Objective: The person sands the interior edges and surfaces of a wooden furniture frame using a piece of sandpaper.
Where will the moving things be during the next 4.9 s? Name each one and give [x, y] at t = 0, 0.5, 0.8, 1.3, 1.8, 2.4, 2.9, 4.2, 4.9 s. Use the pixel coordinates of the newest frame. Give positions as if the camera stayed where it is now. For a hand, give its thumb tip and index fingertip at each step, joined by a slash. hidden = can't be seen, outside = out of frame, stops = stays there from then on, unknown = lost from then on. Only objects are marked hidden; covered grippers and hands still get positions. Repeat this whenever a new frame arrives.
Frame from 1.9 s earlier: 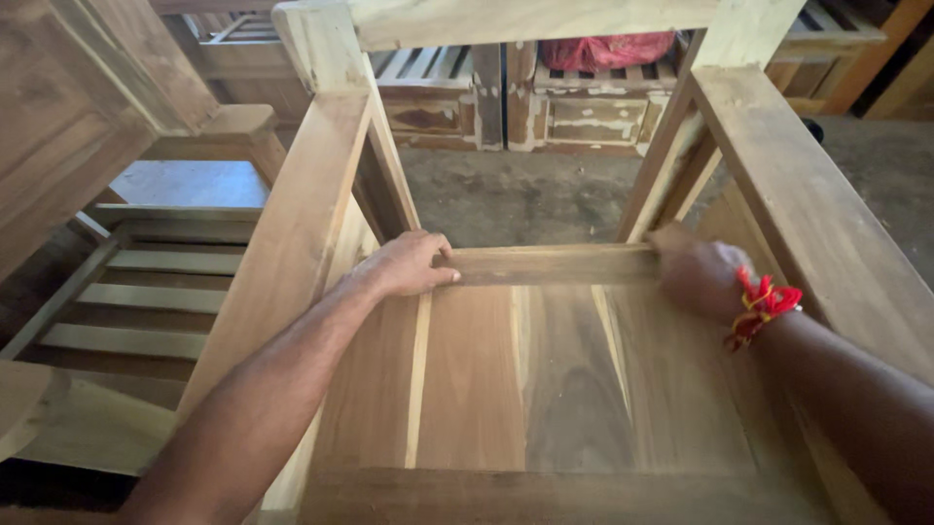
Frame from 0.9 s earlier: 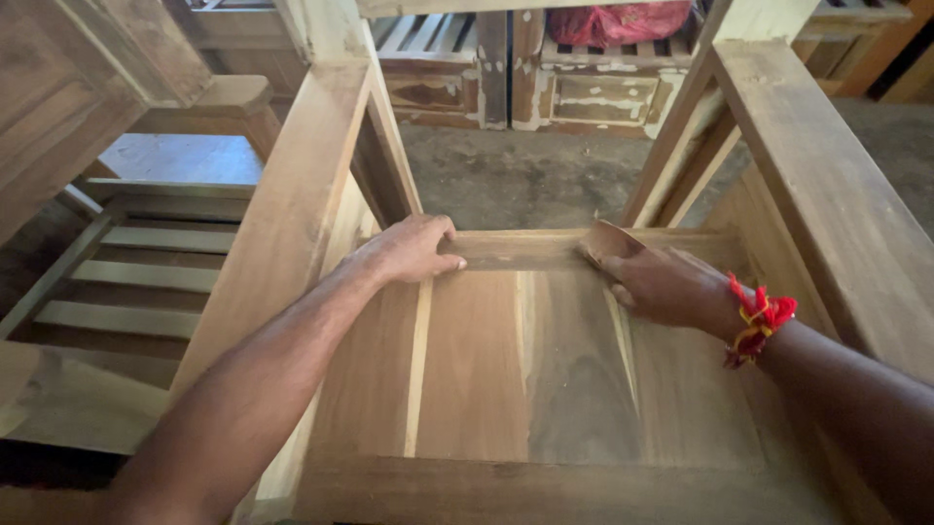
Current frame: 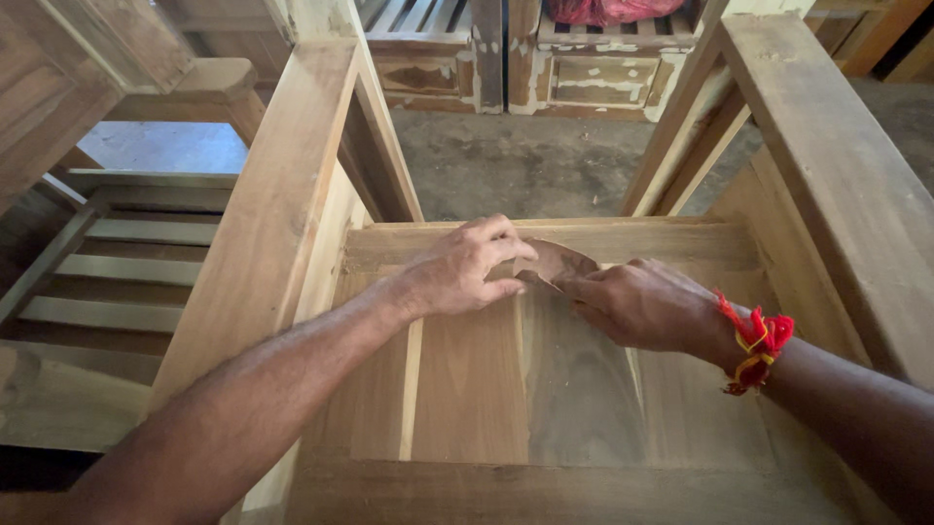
folded brown sandpaper: [552, 262] [543, 255] [538, 248] [532, 244] [526, 242] [522, 240] stops
left hand: [521, 293]/[532, 260] [510, 277]/[508, 267] [504, 265]/[495, 259] [501, 270]/[489, 260] [497, 268]/[485, 261] [493, 260]/[487, 254] [492, 256]/[492, 247] [488, 276]/[496, 249] [484, 257]/[477, 246]
right hand: [579, 314]/[553, 285] [578, 309]/[557, 284] [582, 288]/[570, 273] [589, 272]/[583, 259] [592, 280]/[583, 266] [594, 286]/[593, 273] [596, 286]/[589, 273] [598, 299]/[594, 286] [602, 300]/[598, 290]

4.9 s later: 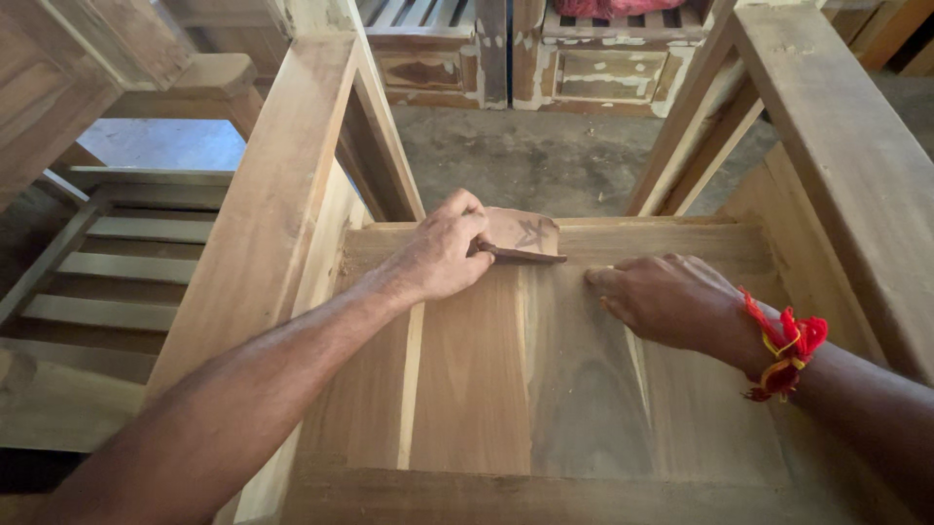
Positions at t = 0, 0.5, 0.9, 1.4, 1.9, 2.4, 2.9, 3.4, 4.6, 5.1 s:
folded brown sandpaper: [520, 238] [522, 245] [543, 268] [522, 244] [529, 247] [527, 242] [516, 243] [533, 242] [559, 278] [553, 279]
left hand: [487, 254]/[480, 244] [492, 269]/[486, 259] [510, 290]/[503, 282] [496, 268]/[481, 262] [503, 269]/[491, 261] [501, 270]/[487, 262] [486, 272]/[492, 256] [503, 279]/[515, 259] [546, 310]/[534, 305] [532, 260]/[511, 262]
right hand: [608, 299]/[604, 290] [615, 270]/[645, 288] [612, 270]/[636, 284] [618, 276]/[642, 287] [622, 280]/[646, 285] [620, 283]/[637, 276] [614, 283]/[636, 287] [608, 277]/[611, 267] [578, 323]/[558, 298] [564, 320]/[530, 279]

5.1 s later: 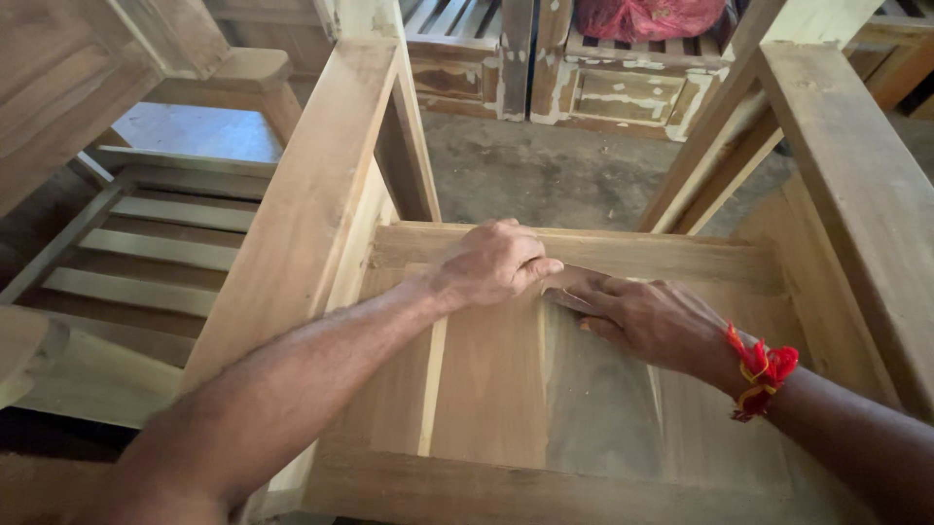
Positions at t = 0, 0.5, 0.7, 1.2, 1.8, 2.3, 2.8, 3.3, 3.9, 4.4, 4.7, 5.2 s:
folded brown sandpaper: [578, 287] [580, 264] [581, 266] [579, 267] [574, 270] [577, 271] [587, 272] [589, 261] [582, 259] [582, 253] [576, 261] [573, 257]
left hand: [561, 267]/[538, 268] [552, 281]/[528, 281] [551, 286]/[533, 282] [545, 294]/[528, 290] [535, 298]/[520, 292] stops
right hand: [587, 327]/[555, 285] [587, 301]/[587, 289] [590, 301]/[578, 279] [587, 308]/[559, 265] [582, 315]/[552, 269] [584, 315]/[561, 274] [598, 301]/[581, 282] [601, 289]/[573, 262] [590, 296]/[597, 290] [595, 283]/[582, 271] [584, 294]/[564, 265] [578, 294]/[561, 261]

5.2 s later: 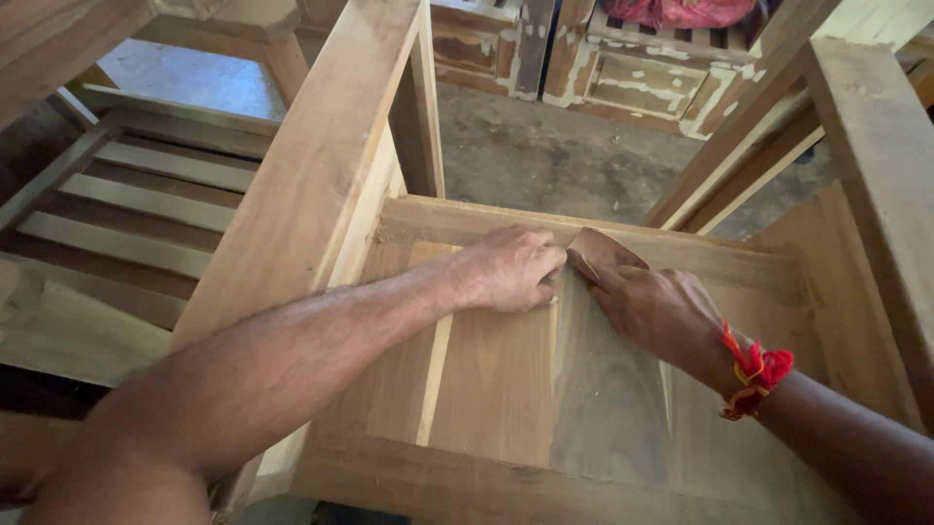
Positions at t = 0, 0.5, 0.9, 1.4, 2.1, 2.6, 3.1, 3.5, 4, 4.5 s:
right hand: [601, 294]/[585, 258] [600, 291]/[592, 266] [600, 297]/[594, 271] [594, 295]/[592, 274] [606, 279]/[599, 260] [609, 282]/[619, 278] [612, 279]/[593, 240] [612, 281]/[600, 249] [593, 275]/[571, 253] [613, 284]/[605, 265]

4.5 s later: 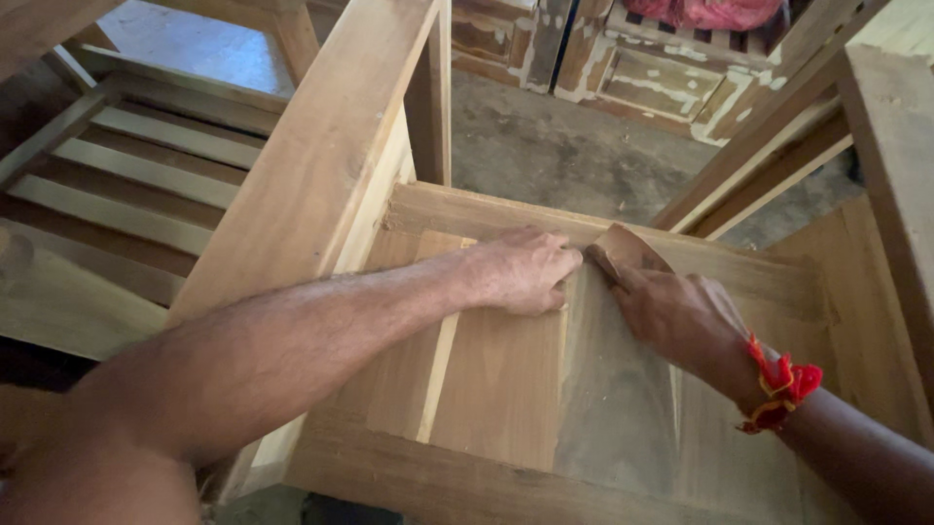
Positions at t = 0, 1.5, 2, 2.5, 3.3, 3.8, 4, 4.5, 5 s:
right hand: [626, 288]/[618, 268] [621, 288]/[612, 257] [626, 288]/[600, 238] [620, 287]/[598, 238] [624, 285]/[610, 247] [621, 283]/[618, 264] [622, 285]/[607, 243] [628, 278]/[605, 241] [633, 274]/[615, 237]

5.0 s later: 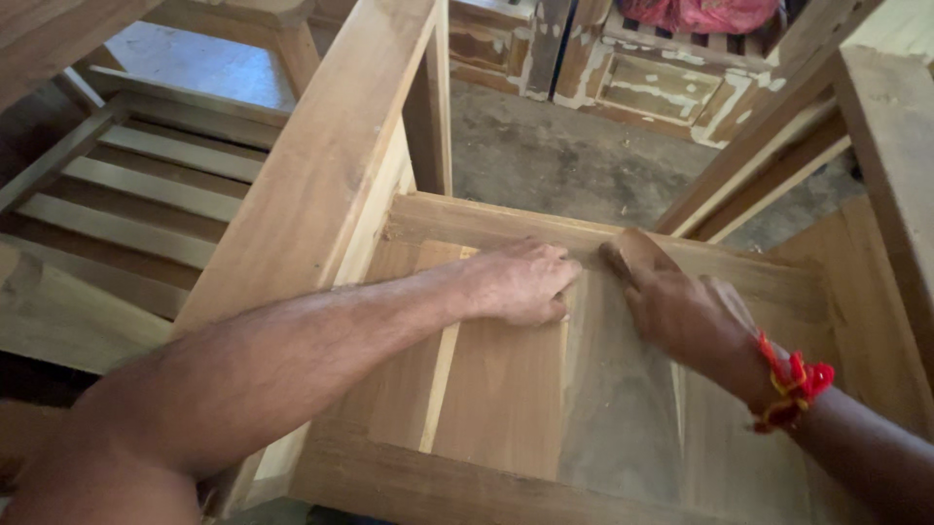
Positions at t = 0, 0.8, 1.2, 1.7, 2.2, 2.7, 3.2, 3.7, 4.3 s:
folded brown sandpaper: [635, 255] [663, 251] [677, 247] [662, 251] [668, 251] [673, 251] stops
right hand: [635, 286]/[617, 248] [654, 284]/[647, 263] [676, 285]/[679, 286] [654, 286]/[669, 295] [659, 289]/[671, 293] [659, 289]/[671, 290] [673, 291]/[681, 298] [664, 287]/[678, 289] [679, 291]/[685, 276]

